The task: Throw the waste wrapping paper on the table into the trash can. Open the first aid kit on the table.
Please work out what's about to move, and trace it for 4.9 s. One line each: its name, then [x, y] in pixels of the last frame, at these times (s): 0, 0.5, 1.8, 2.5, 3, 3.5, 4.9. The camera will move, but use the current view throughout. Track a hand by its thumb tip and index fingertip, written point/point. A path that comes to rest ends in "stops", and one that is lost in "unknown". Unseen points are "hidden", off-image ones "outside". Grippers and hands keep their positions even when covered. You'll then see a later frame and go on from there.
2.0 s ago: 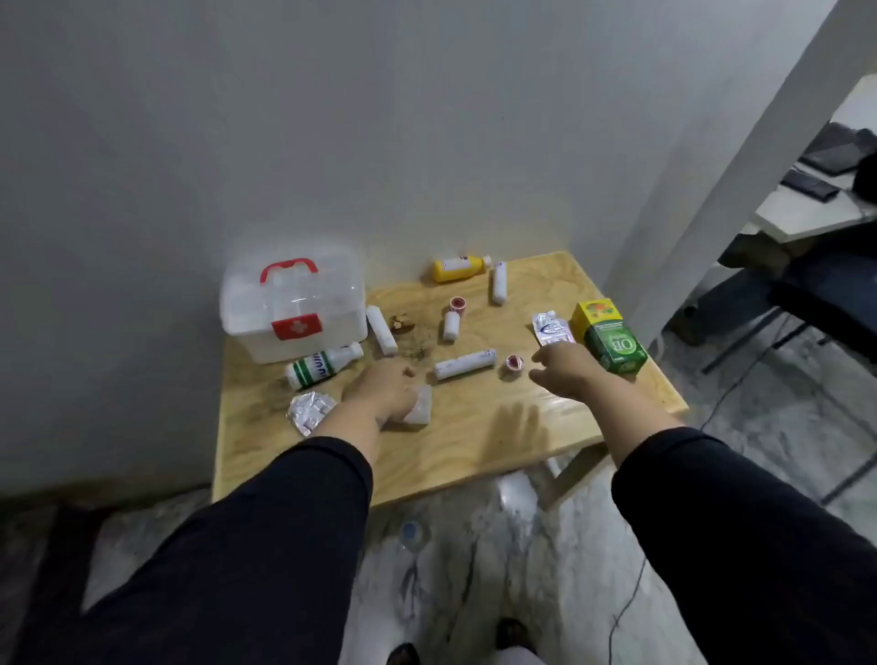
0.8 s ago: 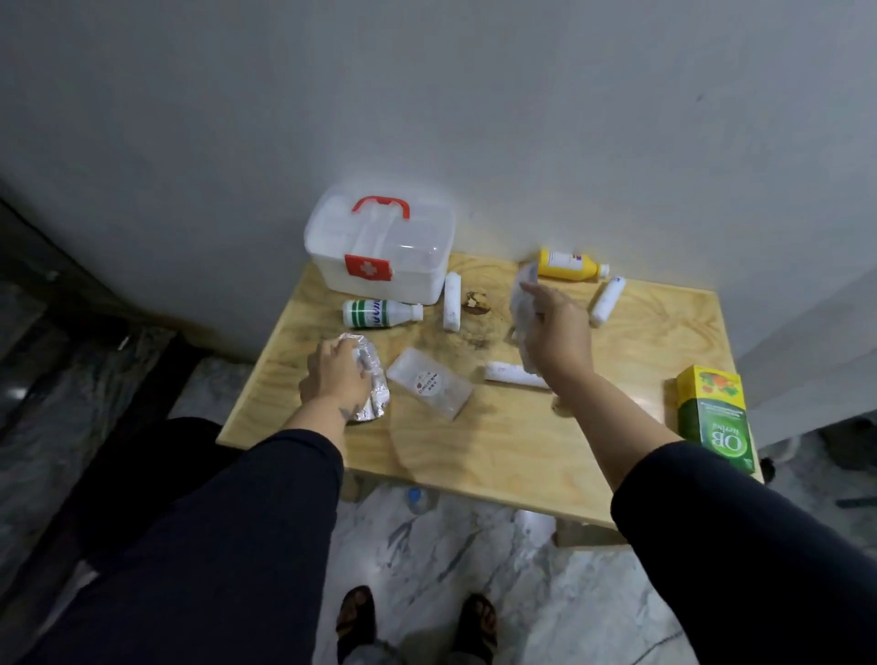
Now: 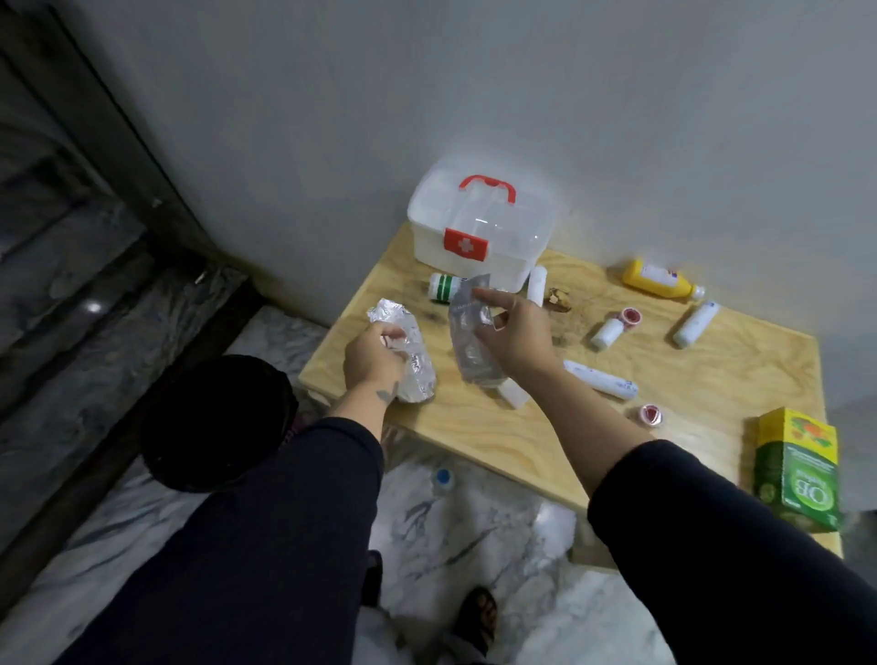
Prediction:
crumpled silver foil wrapper: [407, 351] [198, 354] [157, 416] hidden hidden hidden hidden
silver foil wrapper: [471, 330] [229, 336] [184, 394] hidden hidden hidden hidden
left hand: [390, 353]/[401, 333] [187, 358]/[189, 324] [161, 367]/[178, 348] [349, 230]/[372, 193] [430, 223]/[462, 178] [432, 230]/[461, 183] [472, 109]/[485, 62]
right hand: [481, 314]/[477, 286] [253, 322]/[235, 294] [204, 354]/[196, 345] [407, 222]/[408, 181] [466, 261]/[476, 204] [463, 253]/[463, 231] [512, 251]/[545, 232]

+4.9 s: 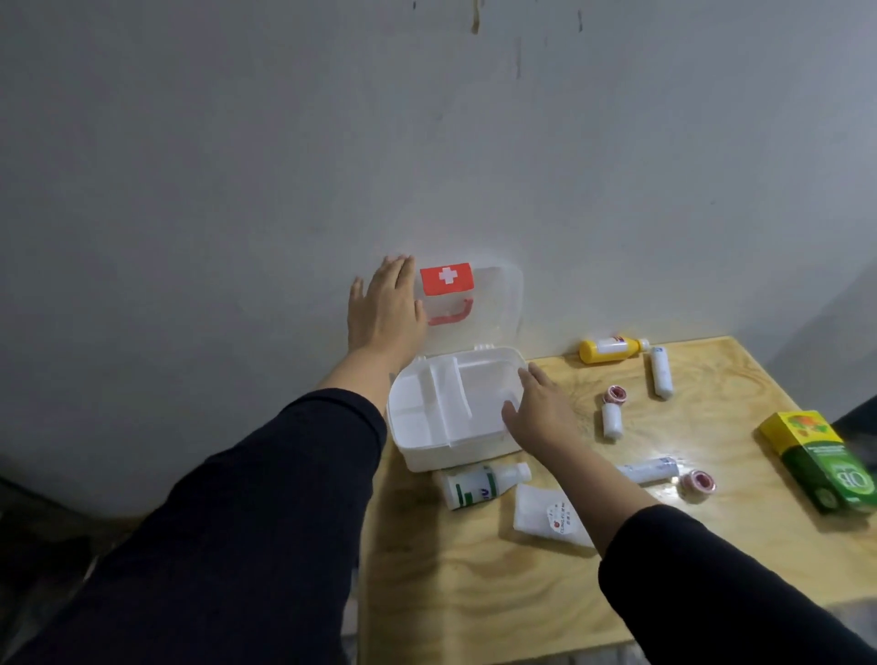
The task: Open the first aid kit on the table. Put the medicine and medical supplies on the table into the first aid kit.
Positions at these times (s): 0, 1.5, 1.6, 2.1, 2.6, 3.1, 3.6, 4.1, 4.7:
green and yellow medicine box: [818, 461] [834, 443] [819, 414] [627, 348] [494, 383] [475, 402] [478, 415] stops
clear plastic packet with round label: [554, 516] [554, 516] [554, 516] [554, 516] [554, 516] [554, 516] [554, 516] [586, 468] [488, 394]
left hand: [415, 296]/[406, 251] [741, 446]/[734, 432] [731, 429]/[725, 418] [546, 381]/[543, 364] [468, 424]/[431, 388] stops
right hand: [509, 399]/[522, 364] [858, 480]/[872, 457] [852, 453]/[860, 426] [665, 364]/[656, 326] [519, 380]/[499, 353] [490, 402]/[467, 379] [572, 510]/[568, 494] [621, 503]/[609, 465] [518, 400]/[500, 375]

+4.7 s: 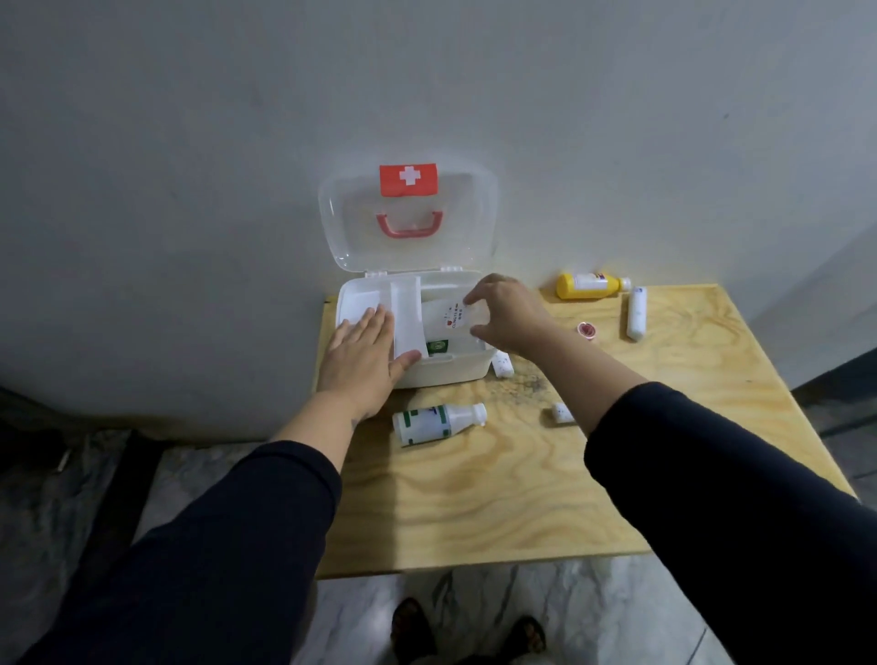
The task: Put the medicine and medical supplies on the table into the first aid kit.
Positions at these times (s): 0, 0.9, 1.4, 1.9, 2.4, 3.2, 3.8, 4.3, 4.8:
white bottle with green label: [436, 422] [436, 422] [505, 404] [476, 280] [464, 307] stops
yellow bottle with white cap: [589, 285] [589, 285] [589, 285] [589, 285] [589, 285] [590, 284] [592, 270] [549, 254] [476, 330]
left hand: [415, 346]/[388, 305] [414, 346]/[387, 306] [415, 348]/[388, 307] [413, 346]/[387, 307] [415, 343]/[390, 304] [563, 316]/[550, 315] [564, 304]/[557, 298] [482, 306]/[467, 264] [433, 350]/[409, 318]
right hand: [477, 325]/[463, 299] [468, 428]/[460, 411] [503, 382]/[492, 364] [479, 251]/[484, 230] [478, 286]/[480, 266] [632, 295]/[610, 280] [627, 263]/[613, 258] [567, 202]/[557, 183] [482, 316]/[474, 295]

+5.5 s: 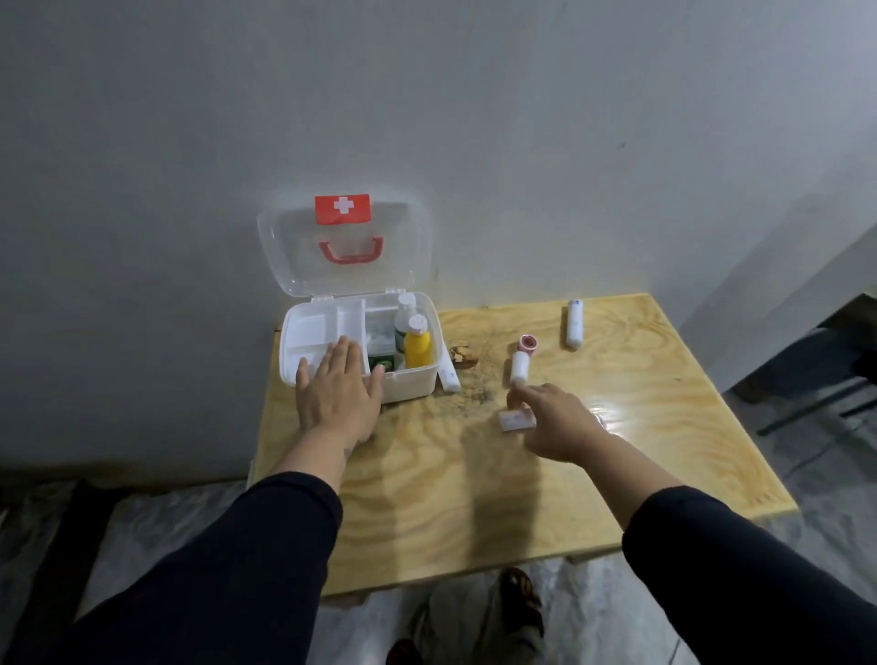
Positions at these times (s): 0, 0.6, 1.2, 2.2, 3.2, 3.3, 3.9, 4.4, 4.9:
long white wrapped bandage roll: [521, 418] [464, 345] [453, 354] [380, 320] [382, 348] stops
white bandage roll: [448, 372] [448, 372] hidden [383, 341] hidden hidden [407, 365] stops
white bandage roll with blue print: [574, 322] [574, 322] [574, 322] [574, 322] [574, 322] [578, 322] [569, 328] [543, 348] [491, 270]
short white gauze roll: [519, 367] [519, 367] [519, 367] [519, 367] [519, 367] [519, 367] [519, 367] [527, 361] [475, 289]
left hand: [375, 362]/[352, 336] [379, 360]/[327, 322] [379, 360]/[327, 321] [383, 361]/[326, 325] [521, 310]/[515, 296] [529, 313]/[521, 302] [518, 345]/[514, 337] [489, 385]/[491, 374] [444, 322]/[449, 311]
right hand: [534, 430]/[511, 411] [462, 346]/[459, 340] [469, 361]/[455, 343] [374, 334]/[375, 300] [580, 304]/[563, 293] [590, 308]/[572, 299] [550, 334]/[558, 344] [527, 351]/[537, 350] [474, 286]/[489, 317]

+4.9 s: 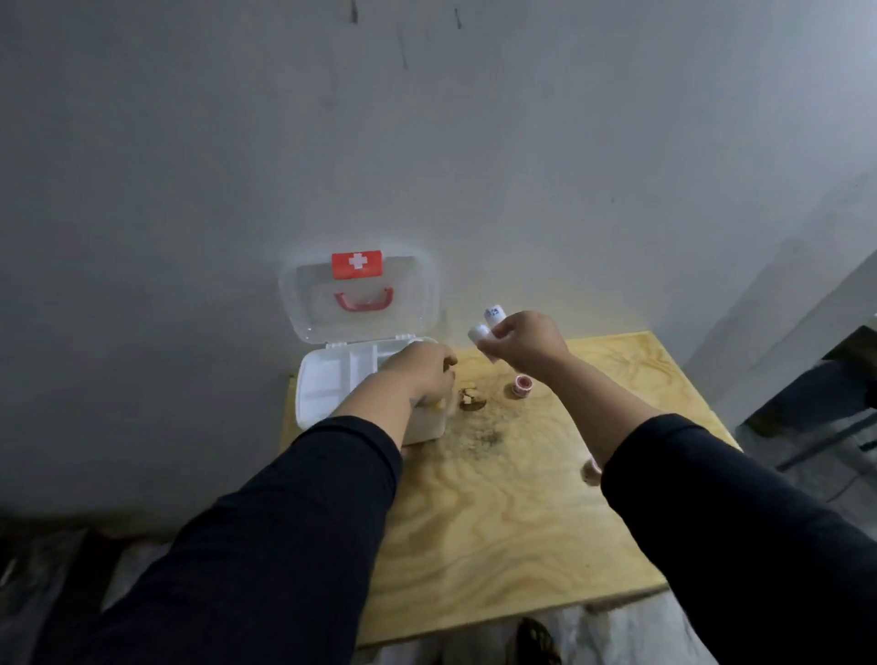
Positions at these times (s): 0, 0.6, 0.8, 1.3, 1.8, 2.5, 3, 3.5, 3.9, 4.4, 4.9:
white bandage roll with blue print: [496, 318] [332, 367] [339, 357] [361, 385] stops
short white gauze roll: [481, 336] [329, 394] [325, 410] stops
red and white tape roll: [595, 468] [595, 468] [595, 468] [595, 468] [595, 468] hidden hidden [459, 323] [346, 353] [314, 375] [314, 375]
red and white tape roll: [522, 384] [522, 384] [522, 384] [522, 384] [522, 384] [522, 383] [517, 382] [458, 310] [401, 326] [329, 346] [330, 367]
left hand: [453, 368]/[457, 357] [340, 427]/[322, 397] [335, 421]/[312, 389] [369, 369]/[359, 347] [534, 448]/[519, 451] [499, 466]/[481, 465] [511, 444]/[491, 440] [446, 361]/[431, 352] [351, 403]/[312, 366] [339, 419]/[308, 375] [338, 420]/[314, 372]
right hand: [480, 334]/[495, 362] [318, 393]/[339, 381] [347, 377]/[356, 388] [412, 348]/[406, 341] [587, 443]/[588, 435] [534, 391]/[524, 384] [525, 374]/[513, 376] [458, 317]/[448, 308] [343, 352]/[336, 344] [318, 365]/[322, 340] [338, 366]/[337, 364]

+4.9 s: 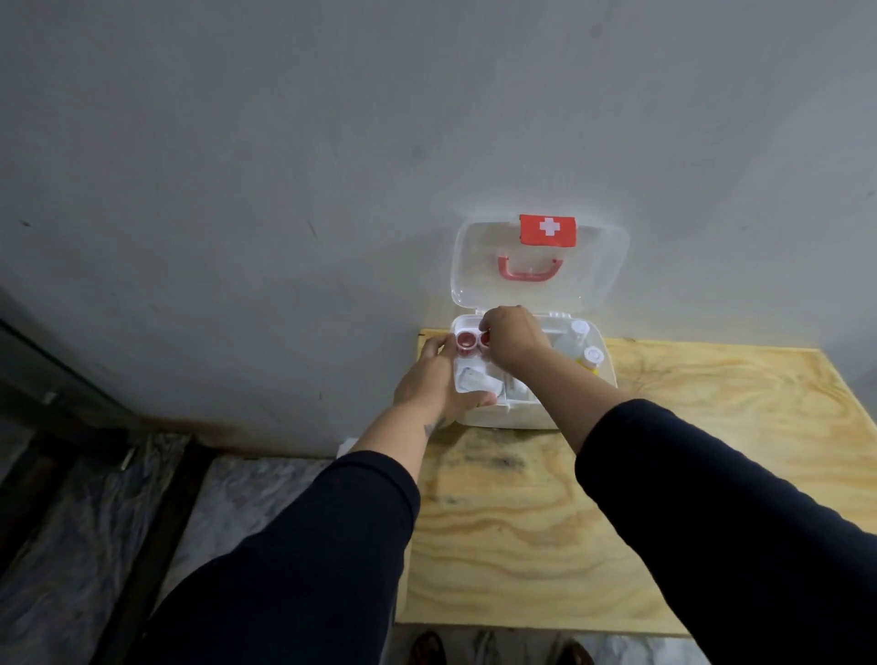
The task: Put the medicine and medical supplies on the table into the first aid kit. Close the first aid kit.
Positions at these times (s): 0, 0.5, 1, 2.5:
white first aid kit with clear lid: [534, 337] [534, 337] [532, 341] [535, 362]
left hand: [494, 395]/[464, 338] [498, 396]/[461, 340] [496, 240]/[459, 209] [520, 390]/[502, 318]
right hand: [493, 337]/[487, 333] [489, 344]/[488, 331] [569, 258]/[587, 206] [545, 398]/[561, 337]

